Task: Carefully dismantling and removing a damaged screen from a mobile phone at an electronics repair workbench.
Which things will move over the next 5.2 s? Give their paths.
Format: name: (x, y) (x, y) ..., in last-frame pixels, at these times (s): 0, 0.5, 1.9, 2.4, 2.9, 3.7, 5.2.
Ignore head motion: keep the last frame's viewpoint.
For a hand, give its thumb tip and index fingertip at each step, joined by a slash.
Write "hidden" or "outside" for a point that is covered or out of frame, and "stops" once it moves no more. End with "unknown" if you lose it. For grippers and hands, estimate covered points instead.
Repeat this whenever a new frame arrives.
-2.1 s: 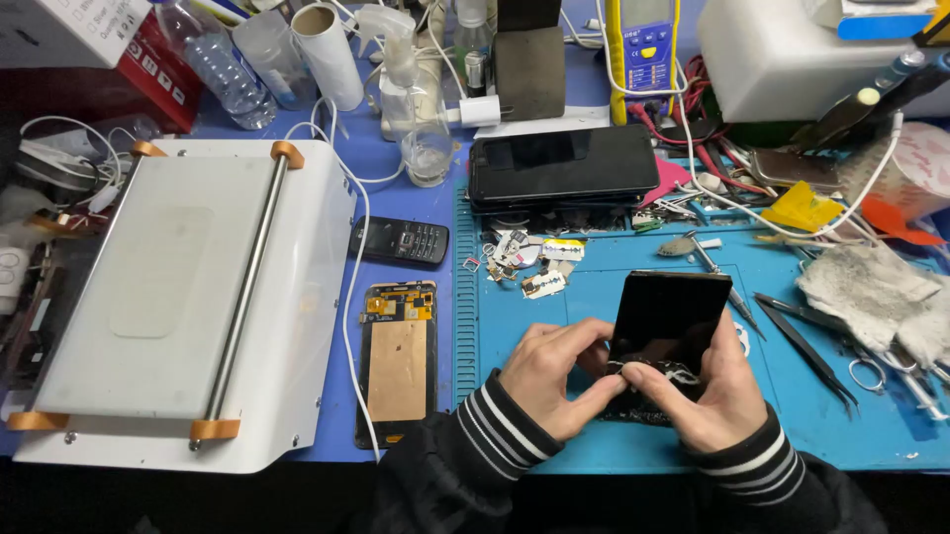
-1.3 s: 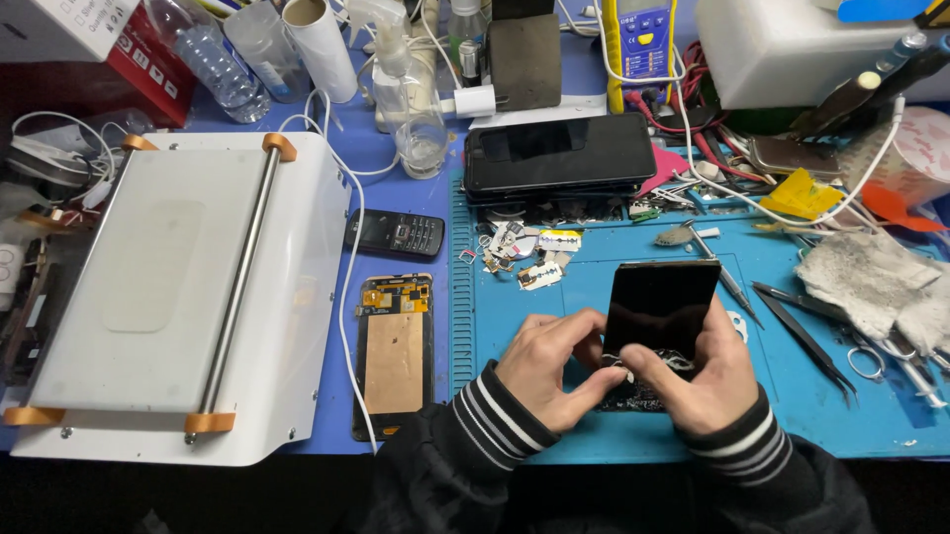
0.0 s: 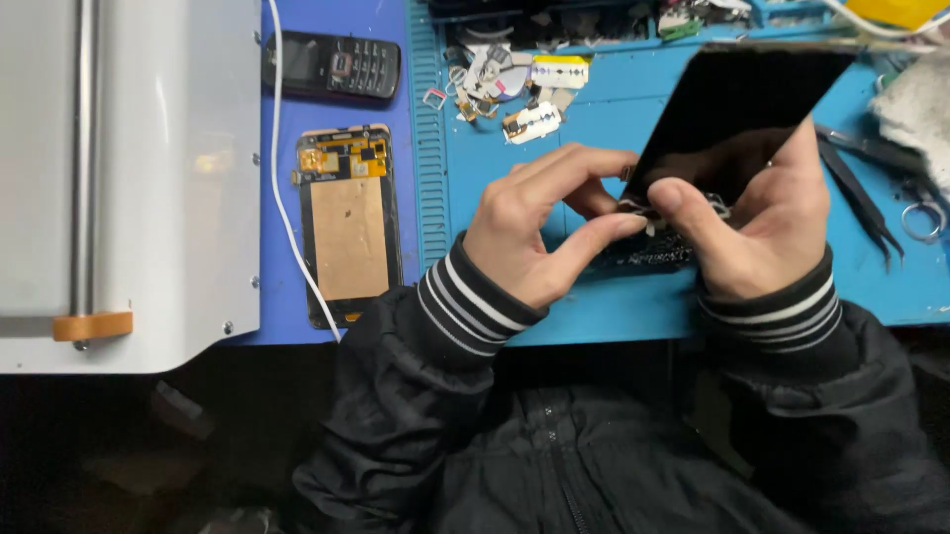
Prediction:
black smartphone with cracked screen: (710, 151) (710, 156) (690, 189) (694, 183) (703, 166) (701, 169) (692, 169)
left hand: (631, 225)/(633, 172) (638, 232)/(636, 188) (630, 250)/(638, 203) (631, 242)/(637, 200) (636, 242)/(636, 200) stops
right hand: (664, 193)/(718, 109) (658, 212)/(709, 125) (651, 242)/(687, 136) (653, 231)/(687, 141) (652, 217)/(712, 104) (662, 227)/(693, 142) (691, 239)/(700, 192)

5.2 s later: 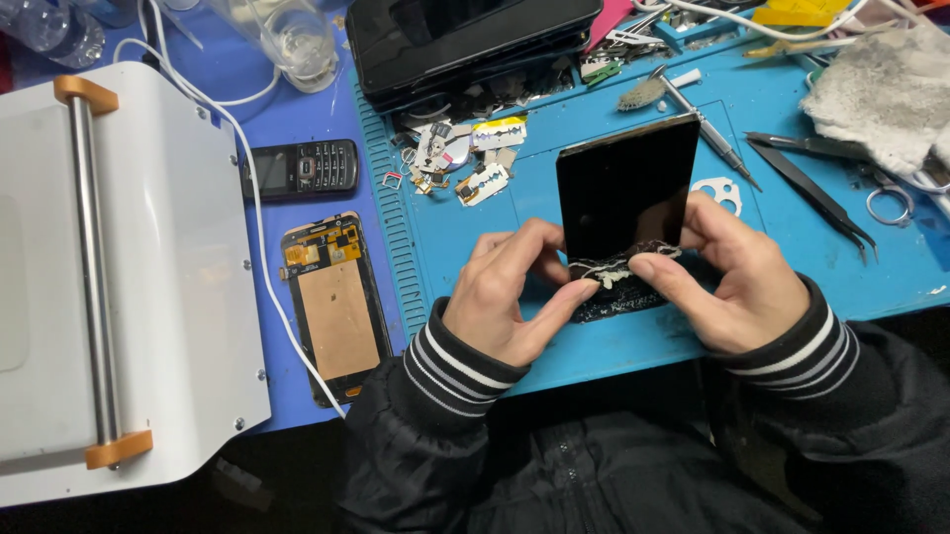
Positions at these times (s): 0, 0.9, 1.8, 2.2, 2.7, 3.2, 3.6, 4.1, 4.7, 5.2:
right hand: (644, 273)/(643, 229) (657, 236)/(661, 232) (652, 252)/(654, 236) (663, 238)/(667, 241) (670, 276)/(666, 244) (675, 269)/(676, 242) (678, 245)/(676, 240) (695, 285)/(673, 247) (687, 291)/(676, 240) (678, 277)/(668, 238)

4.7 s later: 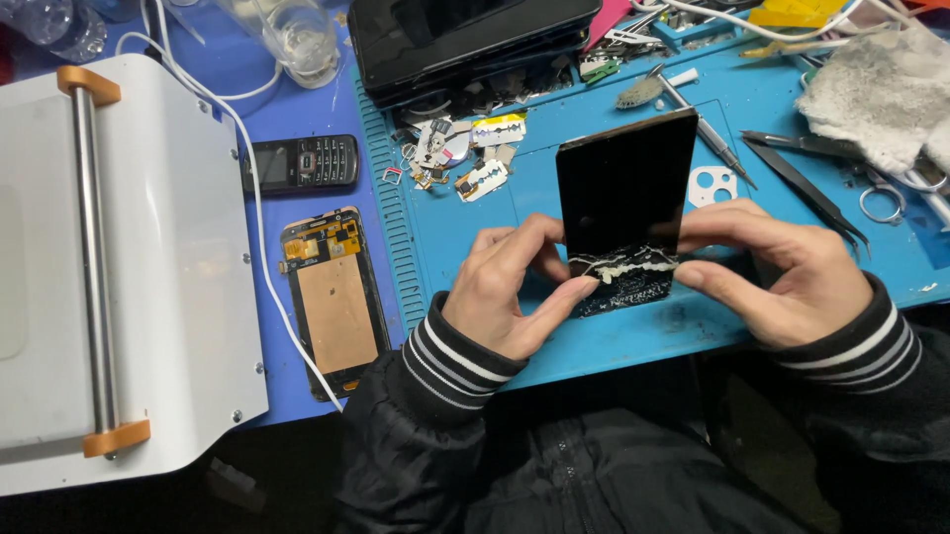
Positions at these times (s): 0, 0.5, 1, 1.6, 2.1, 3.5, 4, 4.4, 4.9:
right hand: (685, 285)/(674, 234) (676, 271)/(666, 233) (664, 254)/(666, 227) (663, 254)/(667, 229) (670, 242)/(670, 240) (653, 253)/(652, 224) (676, 252)/(681, 236) (685, 288)/(683, 275) (675, 230)/(679, 208)

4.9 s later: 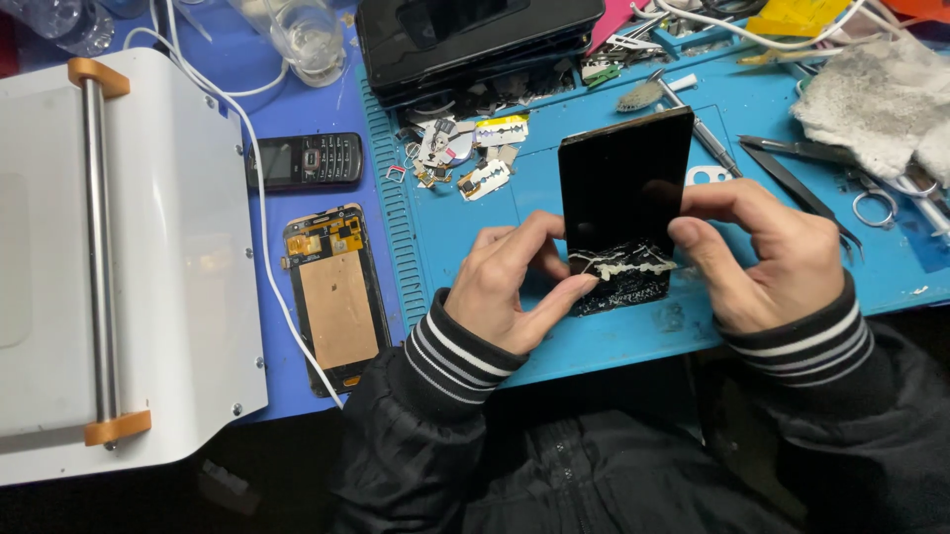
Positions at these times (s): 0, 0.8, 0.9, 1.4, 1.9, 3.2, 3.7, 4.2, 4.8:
right hand: (678, 227)/(682, 206) (647, 242)/(648, 218) (647, 253)/(650, 221) (639, 236)/(632, 215) (647, 275)/(637, 215) (646, 273)/(637, 234) (648, 260)/(640, 228) (651, 248)/(643, 238) (671, 239)/(657, 238)

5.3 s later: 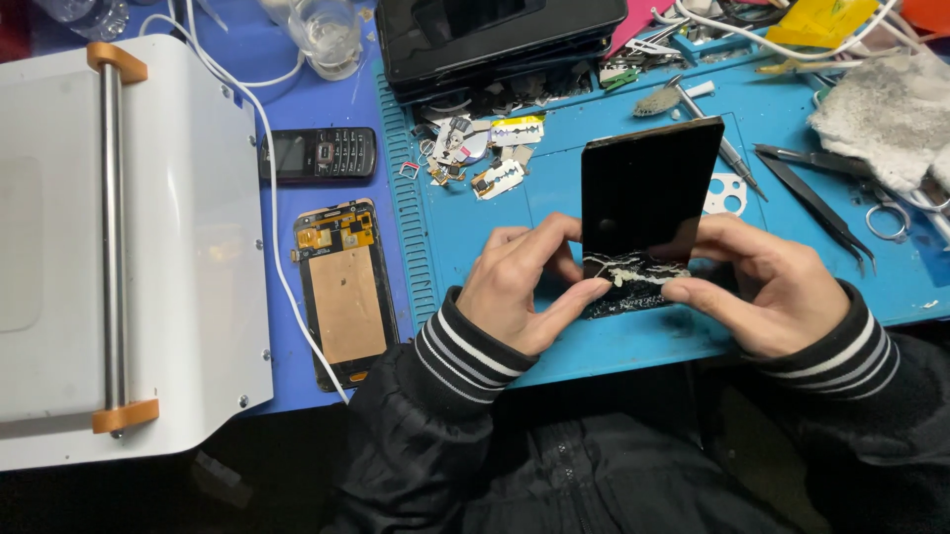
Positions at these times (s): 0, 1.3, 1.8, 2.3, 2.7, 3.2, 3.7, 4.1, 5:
left hand: (601, 288)/(594, 242) (595, 289)/(589, 246) (593, 288)/(588, 245) (597, 284)/(589, 242) (603, 287)/(599, 244) (613, 295)/(602, 245) (665, 261)/(598, 175) (667, 260)/(617, 173) (651, 260)/(605, 164)
right hand: (674, 301)/(661, 245) (667, 287)/(650, 248) (658, 280)/(644, 230) (674, 275)/(660, 249) (680, 263)/(675, 247) (680, 283)/(674, 241) (659, 288)/(671, 262) stops

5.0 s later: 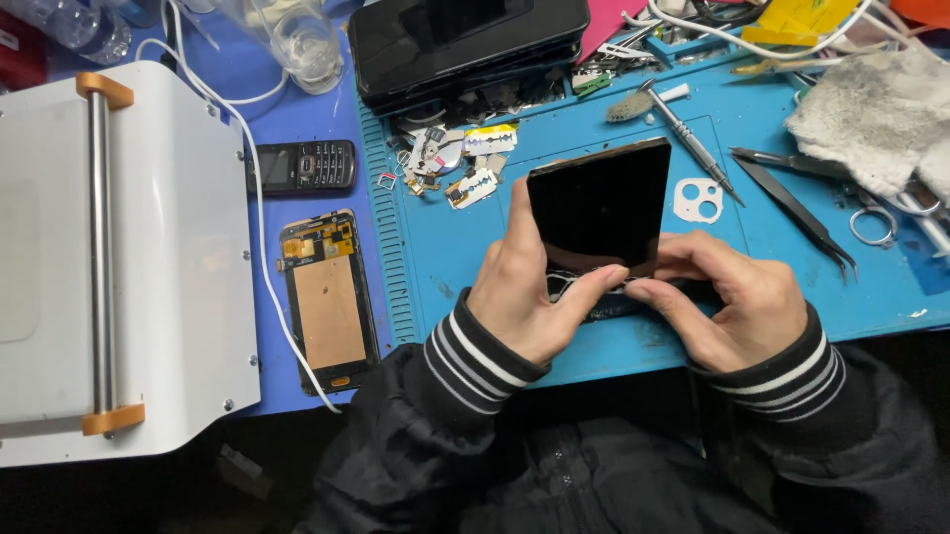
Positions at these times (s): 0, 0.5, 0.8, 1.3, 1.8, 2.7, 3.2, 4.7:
left hand: (618, 271)/(568, 176) (650, 275)/(568, 139) (591, 275)/(560, 172) (623, 271)/(564, 148) (637, 283)/(540, 135) (609, 274)/(591, 217) (631, 279)/(584, 185) (603, 273)/(588, 235)

